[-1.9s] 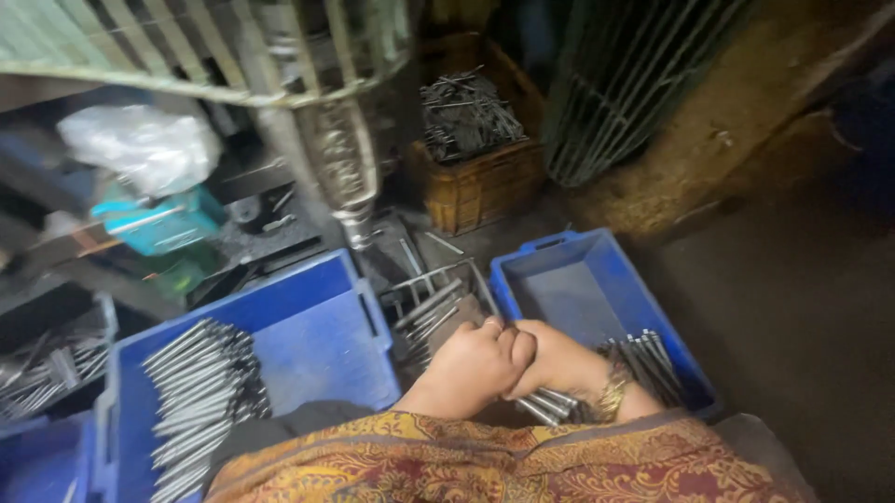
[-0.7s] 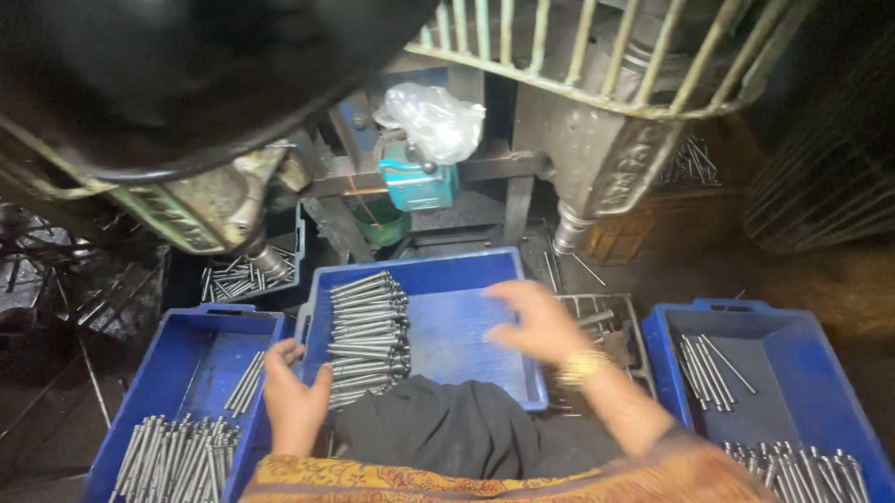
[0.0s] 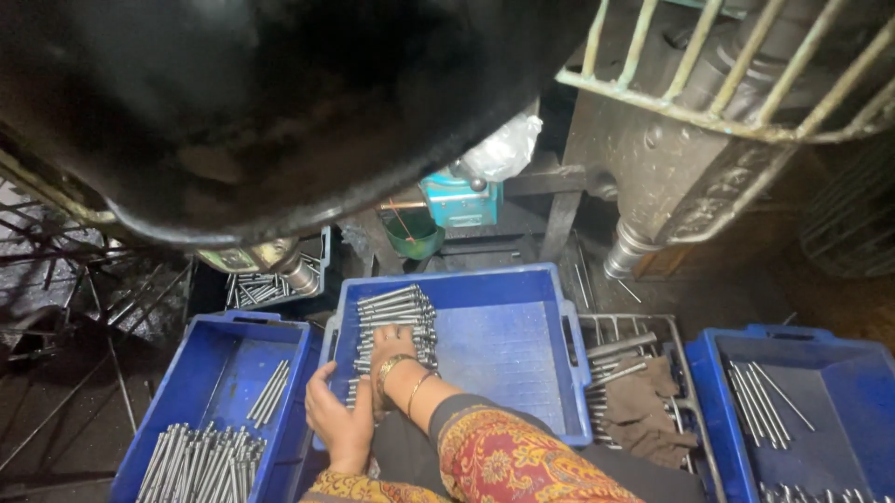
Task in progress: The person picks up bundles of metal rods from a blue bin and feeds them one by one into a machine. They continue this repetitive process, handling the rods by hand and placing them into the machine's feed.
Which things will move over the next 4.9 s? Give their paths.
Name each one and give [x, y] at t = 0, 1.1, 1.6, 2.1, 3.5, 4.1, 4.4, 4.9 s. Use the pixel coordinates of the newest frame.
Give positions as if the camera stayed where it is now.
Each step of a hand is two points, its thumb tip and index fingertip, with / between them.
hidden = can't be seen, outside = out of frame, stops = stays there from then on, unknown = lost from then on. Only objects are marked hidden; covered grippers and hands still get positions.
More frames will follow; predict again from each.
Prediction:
bundle of steel rods: [392, 355] [388, 362] [375, 359] [420, 335] [519, 294] stops
left hand: [362, 380]/[332, 364] [352, 389]/[337, 381] [358, 340]/[383, 341] [411, 325]/[420, 293] [527, 271]/[517, 255] [526, 275]/[511, 265] stops
right hand: [378, 406]/[378, 343] [396, 386]/[394, 365] [380, 388]/[386, 354] [463, 339]/[477, 295] [612, 281]/[608, 285] stops

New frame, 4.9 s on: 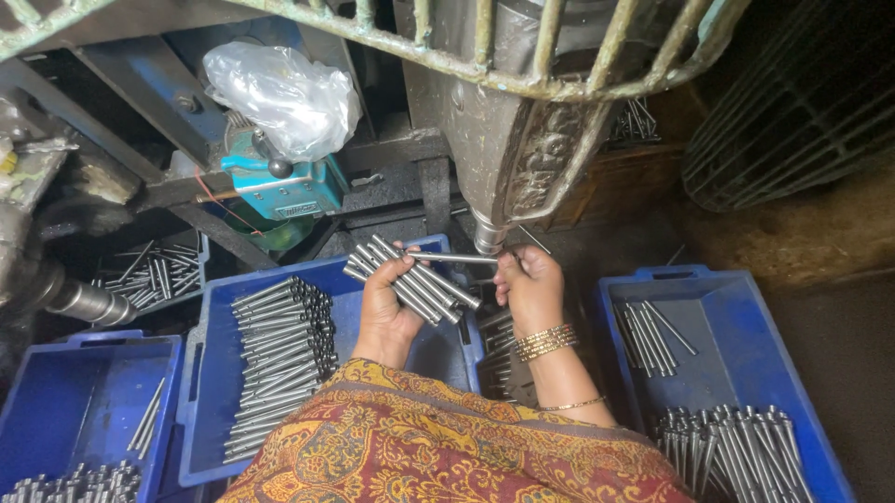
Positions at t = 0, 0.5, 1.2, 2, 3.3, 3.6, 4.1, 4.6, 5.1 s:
bundle of steel rods: hidden hidden [523, 290] [489, 307] [542, 273] [523, 296] [521, 298] [519, 297] [515, 310]
left hand: [414, 261]/[401, 243] [419, 262]/[403, 248] [417, 255]/[399, 240] [426, 257]/[405, 250] [425, 259]/[404, 245] [431, 261]/[413, 240] [424, 255]/[409, 246] [426, 255]/[409, 246] [440, 263]/[422, 249]
right hand: [505, 255]/[500, 257] [512, 255]/[503, 257] [501, 255]/[500, 262] [458, 282]/[476, 276] [543, 238]/[531, 249] [490, 266]/[498, 268] [503, 253]/[509, 259] [505, 252]/[512, 256] [492, 262]/[493, 284]

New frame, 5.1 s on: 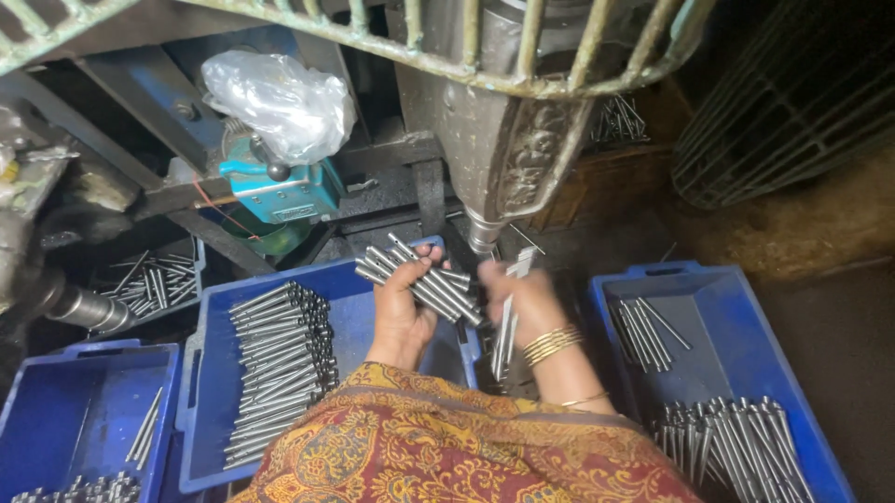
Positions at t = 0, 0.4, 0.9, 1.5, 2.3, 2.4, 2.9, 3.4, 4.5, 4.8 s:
bundle of steel rods: [510, 307] [504, 296] [511, 291] [514, 289] [512, 293] [517, 294] [516, 288] stops
left hand: [434, 262]/[417, 249] [427, 255]/[407, 255] [418, 252]/[403, 257] [418, 255]/[401, 262] [430, 252]/[413, 253] [432, 258]/[416, 255] [432, 256]/[416, 252] [427, 255]/[412, 255] [429, 258]/[426, 254] [426, 253]/[426, 259]
right hand: [486, 261]/[488, 283] [471, 282]/[478, 283] [488, 259]/[497, 250] [495, 247]/[506, 252] [486, 259]/[493, 268] [490, 257]/[498, 265] [494, 258]/[508, 256] [491, 258]/[502, 255] [490, 256]/[499, 258] [491, 250]/[499, 260]

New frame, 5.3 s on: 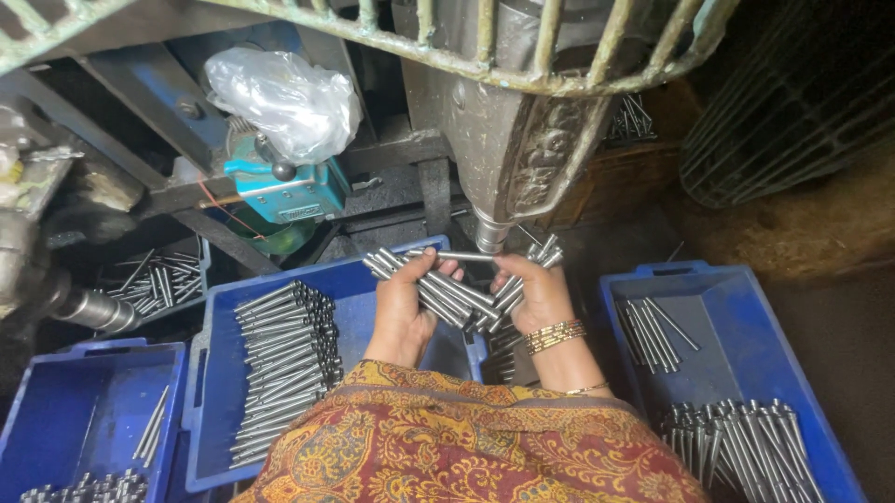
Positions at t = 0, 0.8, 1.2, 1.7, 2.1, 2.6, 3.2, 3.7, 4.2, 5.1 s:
bundle of steel rods: [429, 289] [421, 289] [418, 288] [419, 287] [406, 285] [416, 284] [421, 291] [415, 287] [424, 297] [410, 285]
bundle of steel rods: [519, 284] [519, 287] [516, 287] [518, 284] [553, 280] [509, 296] [524, 283] [524, 281] [527, 292] [512, 289]
left hand: [433, 257]/[428, 257] [428, 255]/[418, 255] [423, 253]/[415, 258] [424, 251]/[418, 257] [417, 265]/[403, 253] [433, 256]/[422, 248] [439, 260]/[433, 259] [431, 256]/[431, 255] [454, 274]/[452, 257] [424, 255]/[417, 247]
right hand: [492, 258]/[506, 260] [495, 264]/[506, 264] [493, 261]/[501, 264] [493, 259]/[508, 259] [534, 252]/[545, 257] [478, 275]/[487, 271] [496, 259]/[511, 257] [500, 261]/[519, 254] [508, 257]/[514, 263] [498, 259]/[508, 257]

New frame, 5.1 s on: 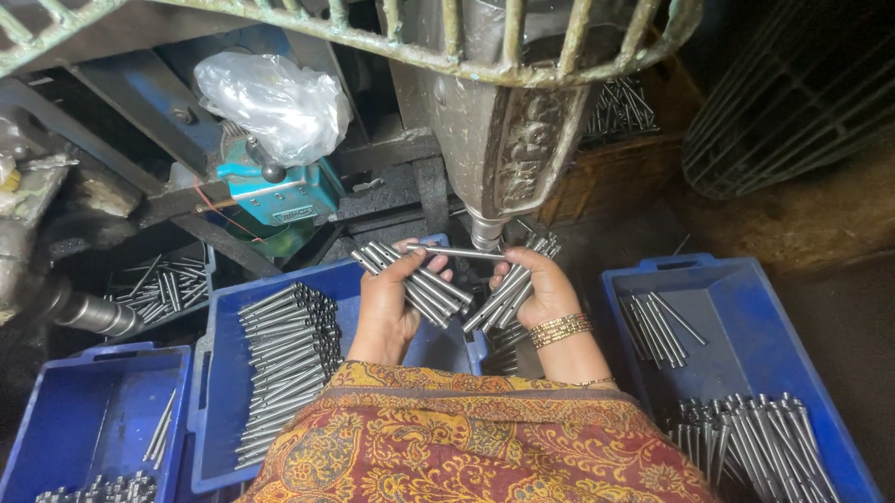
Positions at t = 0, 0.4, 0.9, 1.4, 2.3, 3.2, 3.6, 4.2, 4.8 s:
bundle of steel rods: [411, 282] [410, 289] [406, 284] [437, 309] [417, 297] [425, 311] [409, 285] [416, 295] [410, 291]
bundle of steel rods: [513, 285] [513, 281] [509, 279] [513, 279] [511, 278] [503, 283] [497, 305] [510, 282] [512, 281]
left hand: [424, 252]/[417, 245] [422, 253]/[416, 260] [417, 249]/[409, 252] [460, 290]/[462, 267] [418, 256]/[416, 256] [450, 278]/[447, 272] [420, 255]/[406, 247] [413, 243]/[419, 257] [421, 249]/[419, 252]
right hand: [499, 255]/[509, 252] [499, 255]/[506, 251] [499, 253]/[508, 251] [497, 260]/[505, 260] [496, 257]/[508, 253] [496, 254]/[500, 254] [483, 277]/[484, 274] [499, 255]/[512, 256] [503, 252]/[513, 252]

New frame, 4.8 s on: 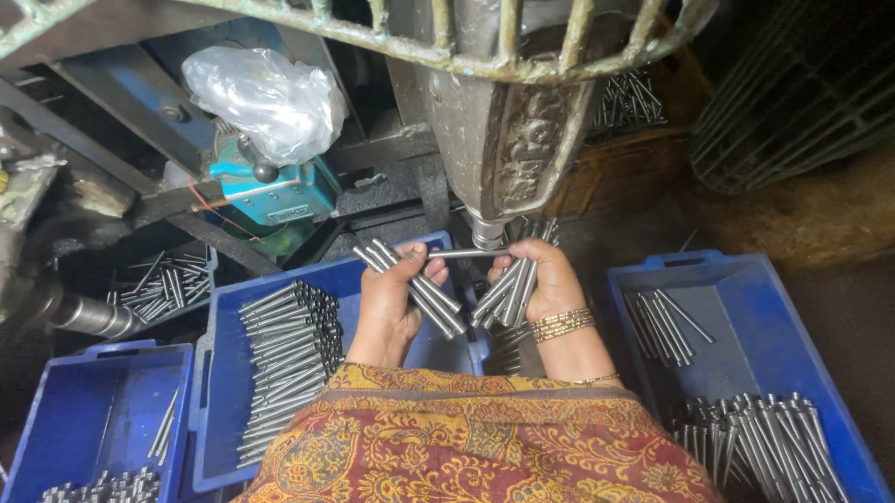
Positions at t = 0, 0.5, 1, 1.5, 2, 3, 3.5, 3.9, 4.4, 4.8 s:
bundle of steel rods: [413, 288] [421, 277] [412, 289] [420, 288] [418, 293] [419, 283] [423, 283] [421, 283] [426, 300] [412, 276]
bundle of steel rods: [516, 278] [499, 301] [522, 281] [528, 280] [523, 283] [515, 286] [529, 279] [530, 278] [520, 285] [505, 303]
left hand: [424, 246]/[422, 249] [433, 262]/[423, 222] [424, 250]/[423, 243] [428, 247]/[430, 248] [430, 256]/[429, 250] [433, 246]/[425, 247] [441, 250]/[432, 247] [438, 254]/[430, 247] [443, 265]/[438, 252] [431, 267]/[422, 230]
right hand: [507, 249]/[518, 248] [485, 284]/[487, 275] [504, 259]/[507, 256] [508, 253]/[517, 251] [509, 251]/[513, 250] [500, 265]/[503, 262] [511, 260]/[516, 257] [513, 259]/[515, 257] [510, 253]/[516, 256] [494, 276]/[496, 273]

